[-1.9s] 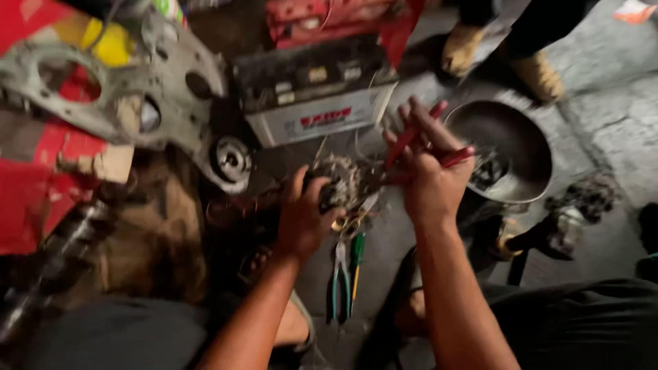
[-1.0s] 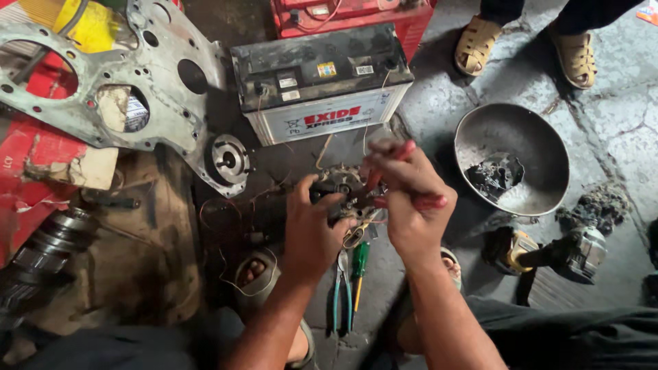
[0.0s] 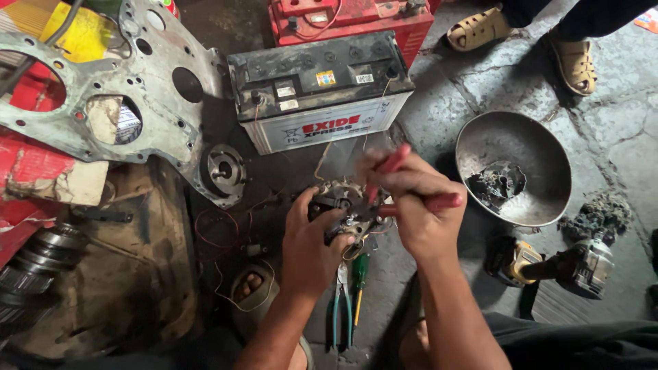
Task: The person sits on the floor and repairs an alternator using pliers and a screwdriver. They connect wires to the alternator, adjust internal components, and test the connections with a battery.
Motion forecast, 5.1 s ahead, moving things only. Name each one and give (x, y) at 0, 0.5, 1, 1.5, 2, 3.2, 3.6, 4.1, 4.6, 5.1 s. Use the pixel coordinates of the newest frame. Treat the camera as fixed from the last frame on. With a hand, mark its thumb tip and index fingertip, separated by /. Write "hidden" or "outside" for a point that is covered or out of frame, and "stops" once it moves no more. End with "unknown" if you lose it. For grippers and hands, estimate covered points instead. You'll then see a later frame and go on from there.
red-handled pliers: (389, 193) (381, 209) (407, 191) (414, 262) (386, 279) stops
left hand: (352, 242)/(342, 212) (352, 239)/(339, 212) (358, 241)/(343, 209) (345, 217)/(337, 207) (345, 207)/(331, 201) (327, 225)/(319, 207) stops
right hand: (396, 188)/(376, 183) (393, 209)/(382, 176) (423, 191)/(407, 168) (396, 241)/(395, 241) (402, 191)/(418, 179) (353, 230)/(351, 219) (358, 229)/(356, 219) (357, 227)/(352, 214) stops

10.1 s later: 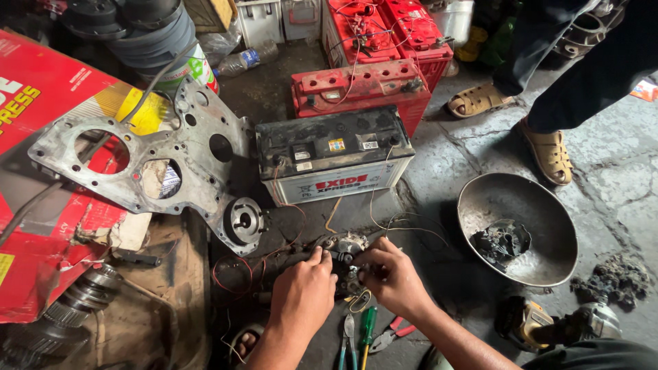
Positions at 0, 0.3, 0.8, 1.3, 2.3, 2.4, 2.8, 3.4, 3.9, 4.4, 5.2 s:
left hand: (334, 278)/(326, 255) (334, 276)/(326, 254) (334, 276)/(326, 254) (337, 279)/(325, 255) (333, 275)/(326, 255) (333, 274)/(326, 254) (331, 275)/(327, 253) (329, 272)/(329, 266) stops
right hand: (366, 278)/(357, 266) (364, 280)/(353, 267) (360, 274)/(355, 265) (390, 255)/(385, 261) (405, 229)/(396, 255) (405, 229)/(396, 255) (405, 226)/(393, 257) (393, 246)/(382, 237) (379, 261)/(369, 266) (376, 257)/(376, 265) (370, 269)/(366, 264)

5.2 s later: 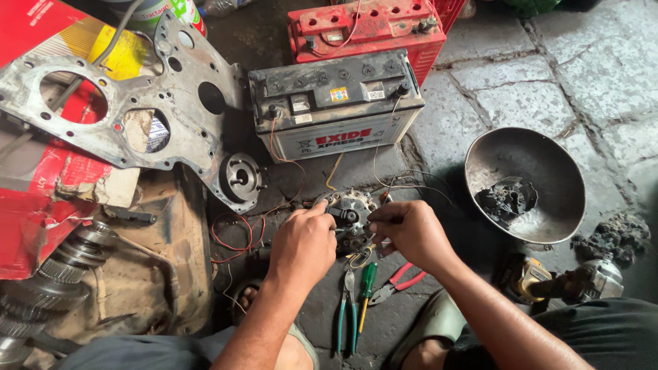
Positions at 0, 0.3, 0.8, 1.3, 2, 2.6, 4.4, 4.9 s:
left hand: (330, 232)/(330, 228) (330, 233)/(330, 228) (329, 233)/(329, 227) (330, 234)/(328, 228) (330, 234)/(329, 229) (326, 234)/(330, 228) (332, 210)/(334, 203) unknown
right hand: (373, 227)/(369, 223) (370, 226)/(367, 216) (362, 235)/(357, 222) (362, 233)/(353, 217) (364, 234)/(356, 223) (365, 235)/(356, 224) (368, 224)/(352, 213) unknown

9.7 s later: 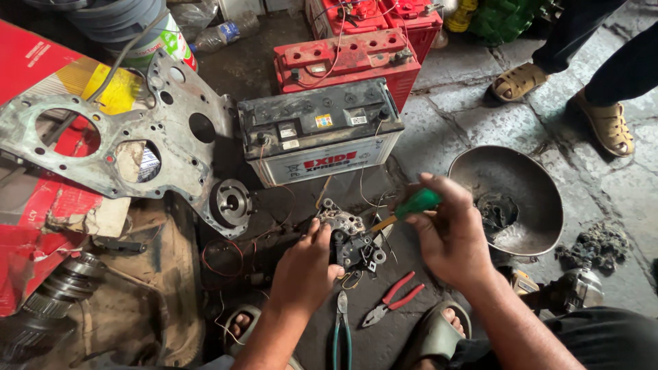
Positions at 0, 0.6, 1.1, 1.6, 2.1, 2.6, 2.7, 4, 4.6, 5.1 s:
green-handled screwdriver: (399, 214) (410, 206) (385, 220) (381, 225) (375, 257) (419, 231) (435, 221) (475, 248) (649, 224) hidden
alternator: (347, 241) (346, 240) (348, 238) (348, 240) (363, 247) (363, 247) (363, 247) (363, 247) (360, 243) hidden
left hand: (342, 269)/(324, 224) (341, 268)/(325, 223) (359, 274)/(326, 209) (365, 281)/(325, 202) (385, 213)/(378, 207) (399, 224)/(365, 202) (396, 228)/(369, 201) (377, 217)/(380, 200) (350, 232)/(351, 227) unknown
right hand: (411, 218)/(430, 177) (421, 198)/(456, 156) (412, 183)/(405, 174) (414, 132)/(415, 188) (391, 203)/(387, 187) (386, 197)/(412, 186) (389, 198)/(397, 184) (399, 227)/(369, 206) (444, 214)/(409, 175) (438, 187)/(416, 172)

